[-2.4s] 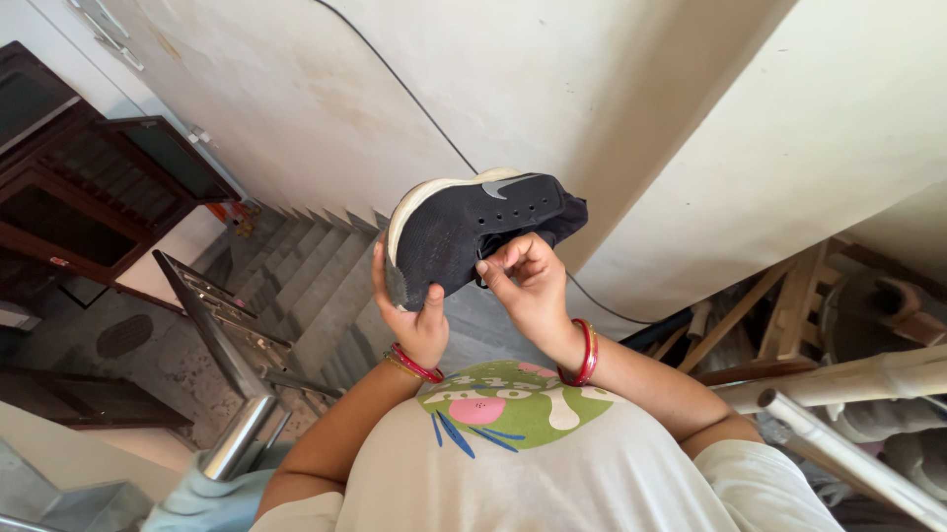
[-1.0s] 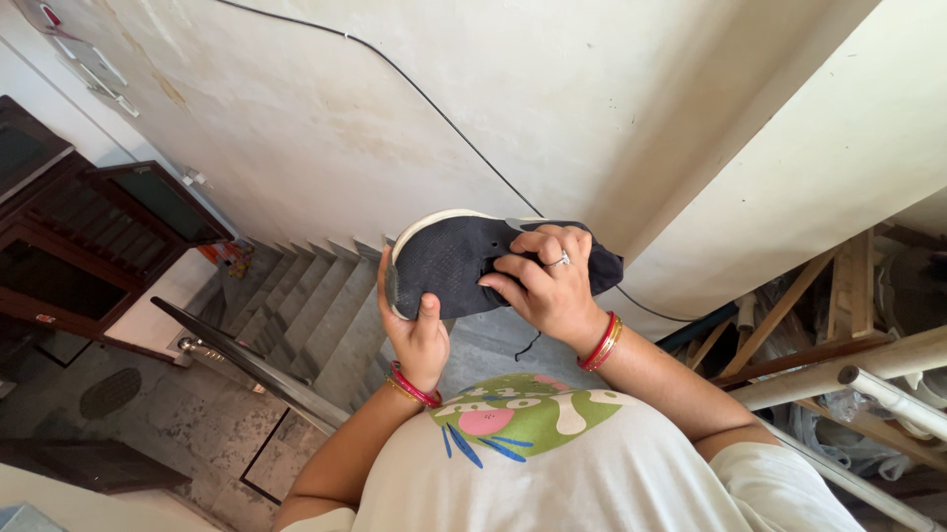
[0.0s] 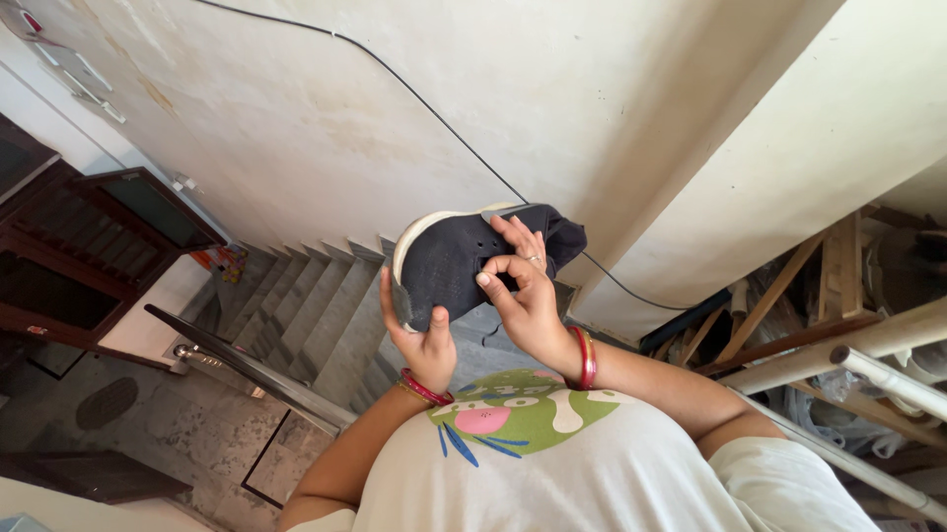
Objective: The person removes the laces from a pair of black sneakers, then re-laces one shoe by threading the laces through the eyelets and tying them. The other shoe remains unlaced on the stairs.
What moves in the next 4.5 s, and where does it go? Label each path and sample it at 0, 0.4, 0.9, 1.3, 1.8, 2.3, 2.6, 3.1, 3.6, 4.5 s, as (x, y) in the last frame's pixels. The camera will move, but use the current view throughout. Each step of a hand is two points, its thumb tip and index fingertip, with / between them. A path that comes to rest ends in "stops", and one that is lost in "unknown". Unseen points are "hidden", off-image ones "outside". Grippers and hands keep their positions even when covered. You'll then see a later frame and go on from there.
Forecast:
black sneaker with white sole: (476, 257) (477, 252) (491, 251) (494, 250) (485, 257) (487, 259) (486, 258) (474, 258) (473, 251) (519, 268)
black shoelace: (491, 331) (498, 324) (516, 336) (532, 346) (509, 334) (528, 349) (524, 344) (504, 325) (514, 314) (537, 211)
left hand: (438, 312)/(385, 268) (434, 308)/(386, 263) (436, 296)/(396, 250) (442, 302)/(402, 251) (424, 288)/(393, 247) (430, 293)/(394, 251) (436, 288)/(396, 248) (443, 285)/(401, 248) (449, 266)/(408, 226) (471, 255)/(438, 220)
right hand: (478, 278)/(484, 276) (475, 280)/(484, 278) (489, 270)/(497, 269) (488, 264)/(500, 267) (478, 275)/(486, 271) (480, 280)/(489, 254) (480, 275)/(487, 255) (481, 265)/(486, 256) (498, 242)/(494, 242) (584, 148)/(579, 158)

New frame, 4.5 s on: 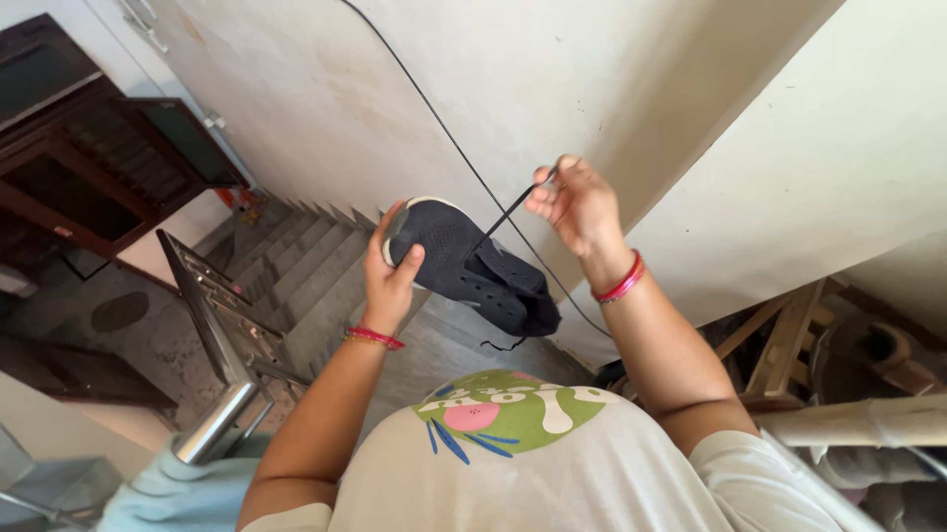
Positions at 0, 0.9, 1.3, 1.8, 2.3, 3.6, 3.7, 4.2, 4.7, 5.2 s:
black sneaker with white sole: (471, 269) (453, 276) (469, 275) (472, 269) (467, 271) (430, 269) (428, 262) (439, 254) (465, 225) (531, 209)
black shoelace: (506, 216) (535, 193) (508, 262) (502, 237) (531, 211) (467, 261) (458, 261) (412, 263) (438, 227) (433, 225)
left hand: (421, 245)/(401, 203) (409, 217)/(406, 184) (442, 215)/(438, 195) (456, 208)/(452, 189) (438, 214)/(438, 197) (410, 220)/(398, 189) (421, 239)/(380, 190) (417, 271)/(403, 248) (424, 230)/(423, 213) (393, 243)/(397, 225)
right hand: (566, 162)/(558, 171) (612, 132)/(614, 132) (491, 266)/(496, 251) (504, 251)/(506, 248) (580, 185)/(582, 182) (444, 298)/(471, 246) (454, 293)/(472, 247) (476, 279)/(467, 254) (499, 240)/(501, 227) (556, 231)/(561, 219)

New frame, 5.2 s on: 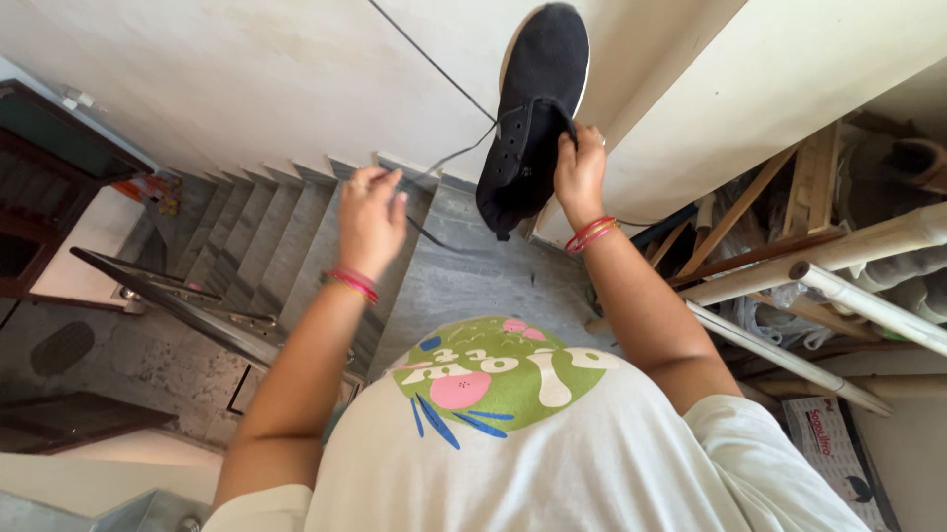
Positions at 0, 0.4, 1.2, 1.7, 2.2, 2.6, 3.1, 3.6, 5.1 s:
black sneaker with white sole: (533, 118) (510, 146) (624, 148) (656, 155) (589, 108) (526, 74) (504, 73) (582, 131) (565, 98)
black shoelace: (441, 163) (458, 167) (654, 211) (690, 203) (661, 155) (579, 133) (546, 154) (596, 204) (593, 209)
left hand: (402, 195)/(401, 173) (511, 216)/(498, 203) (580, 192)/(596, 164) (585, 194)/(615, 173) (505, 138)/(545, 115) (445, 109)/(481, 86) (432, 100)/(465, 82) (518, 150)/(548, 136) (511, 112)/(541, 96)
right hand: (567, 135)/(567, 120) (540, 172)/(539, 169) (659, 197)/(666, 190) (710, 193)/(706, 195) (708, 176)/(706, 179) (602, 137)/(603, 149) (619, 170)/(609, 162) (654, 242)/(657, 226) (653, 345)/(644, 352)

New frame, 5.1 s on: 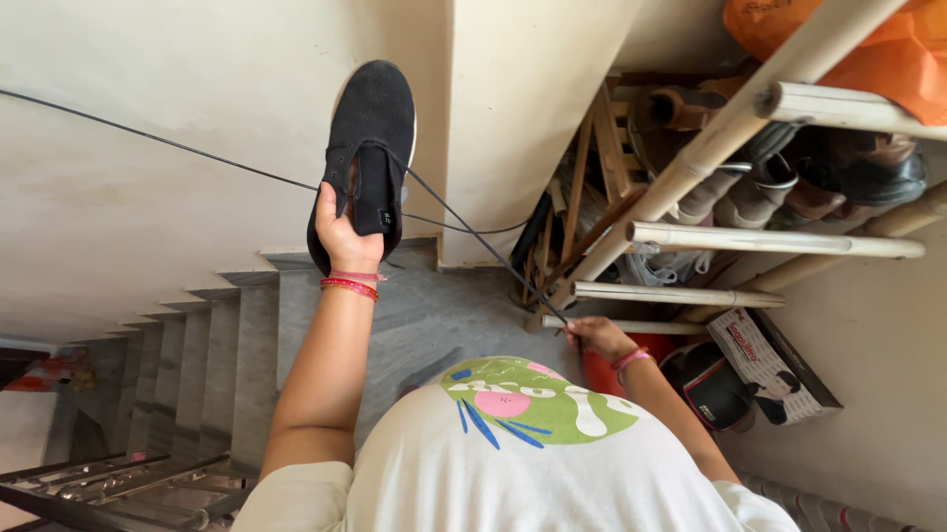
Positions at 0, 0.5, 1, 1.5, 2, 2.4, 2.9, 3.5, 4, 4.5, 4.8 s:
black sneaker with white sole: (365, 155) (268, 135) (247, 90) (280, 83) (305, 85) (326, 86) (371, 110) (395, 156) (426, 182) (477, 205) (496, 208)
black shoelace: (466, 226) (379, 226) (384, 231) (417, 253) (433, 247) (434, 284) (446, 333) (408, 308) (410, 327) (442, 322) (472, 336)
left hand: (321, 186)/(345, 161) (242, 163)/(263, 134) (220, 133)/(241, 100) (234, 139)/(266, 103) unknown
right hand: (568, 324)/(564, 333) (519, 319)/(525, 325) (482, 341)/(480, 346) (478, 314)/(482, 322) (527, 351)/(524, 354) (549, 294)/(537, 281) (483, 259)/(473, 256) (433, 237)/(427, 225) (428, 219)/(433, 210) (471, 231)/(497, 257) (488, 237)/(516, 266)

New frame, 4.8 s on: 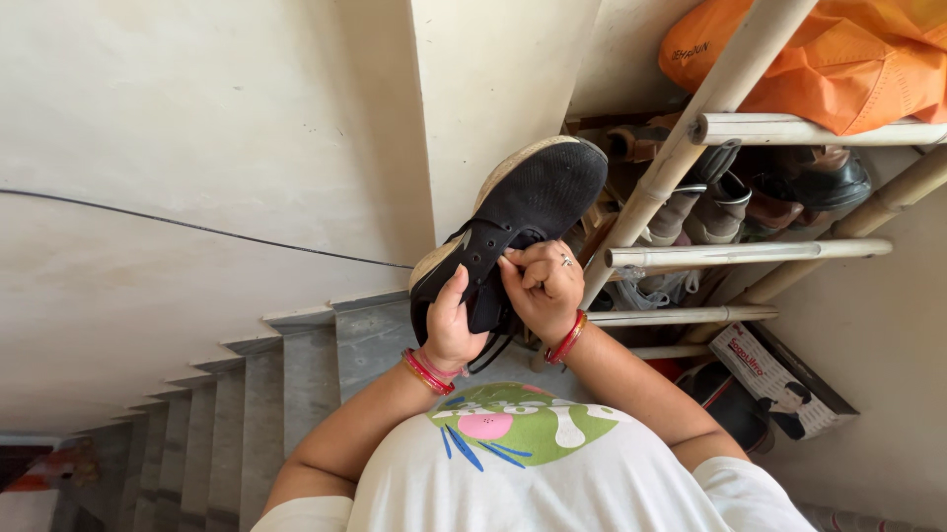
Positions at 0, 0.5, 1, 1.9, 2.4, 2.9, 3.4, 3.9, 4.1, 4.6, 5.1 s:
black sneaker with white sole: (506, 231) (530, 233) (544, 244) (487, 233) (350, 184) (302, 162) (300, 155) (330, 175) (335, 179) (307, 189) (323, 191)
black shoelace: (496, 352) (535, 358) (556, 359) (506, 259) (414, 258) (400, 253) (423, 249) (379, 260) (361, 199) (354, 202) (377, 194)
left hand: (460, 267)/(490, 248) (488, 280)/(508, 260) (526, 302)/(538, 284) (470, 263)/(484, 253) (325, 221)/(337, 197) (279, 192)/(293, 172) (264, 183)/(281, 161) (310, 213)/(314, 194) (339, 226)/(338, 216) (347, 221)/(340, 201) (361, 227)/(354, 203)
right hand: (502, 257)/(531, 280) (531, 268)/(554, 278) (561, 271)/(591, 292) (542, 268)/(538, 267) (518, 332)/(517, 336) (522, 351)/(527, 357) (564, 351)/(563, 356) (493, 297)/(493, 281) (401, 251)/(402, 232) (362, 206)/(364, 190) (384, 201)/(386, 204)

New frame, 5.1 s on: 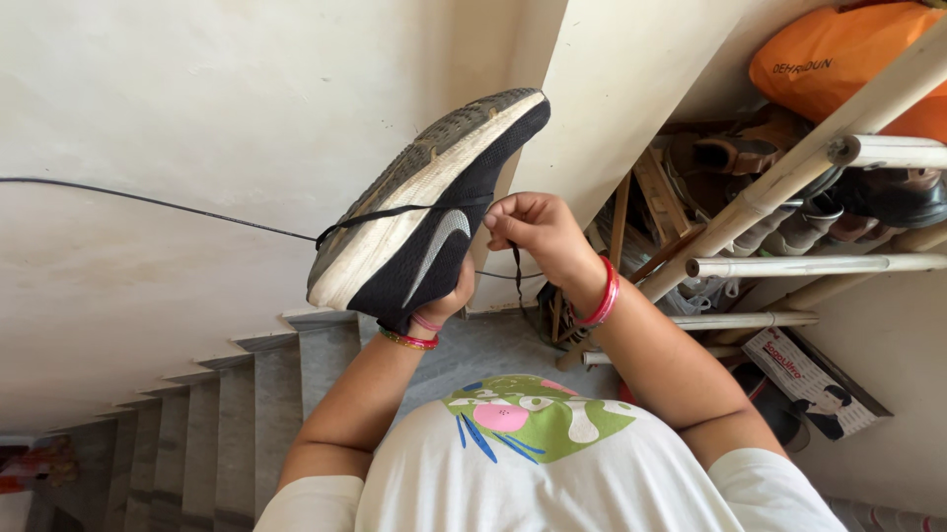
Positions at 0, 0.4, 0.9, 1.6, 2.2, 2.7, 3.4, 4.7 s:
black sneaker with white sole: (426, 207) (439, 207) (491, 190) (557, 215) (648, 263) (704, 273) (730, 260) (734, 270)
black shoelace: (481, 210) (467, 182) (475, 202) (524, 242) (664, 274) (707, 282) (673, 289) (777, 277)
left hand: (463, 245)/(462, 221) (473, 238)/(473, 226) (480, 260)/(469, 238) (498, 260)/(509, 263) (651, 270)/(627, 264) (682, 286)/(687, 260) (661, 275)/(660, 264) (737, 304)/(758, 284)
right hand: (490, 218)/(488, 221) (501, 224)/(497, 209) (460, 283)/(441, 237) (611, 213)/(610, 186) (711, 259)/(716, 232) (769, 263)/(767, 239) (768, 262)/(797, 235) (794, 251)/(786, 226)

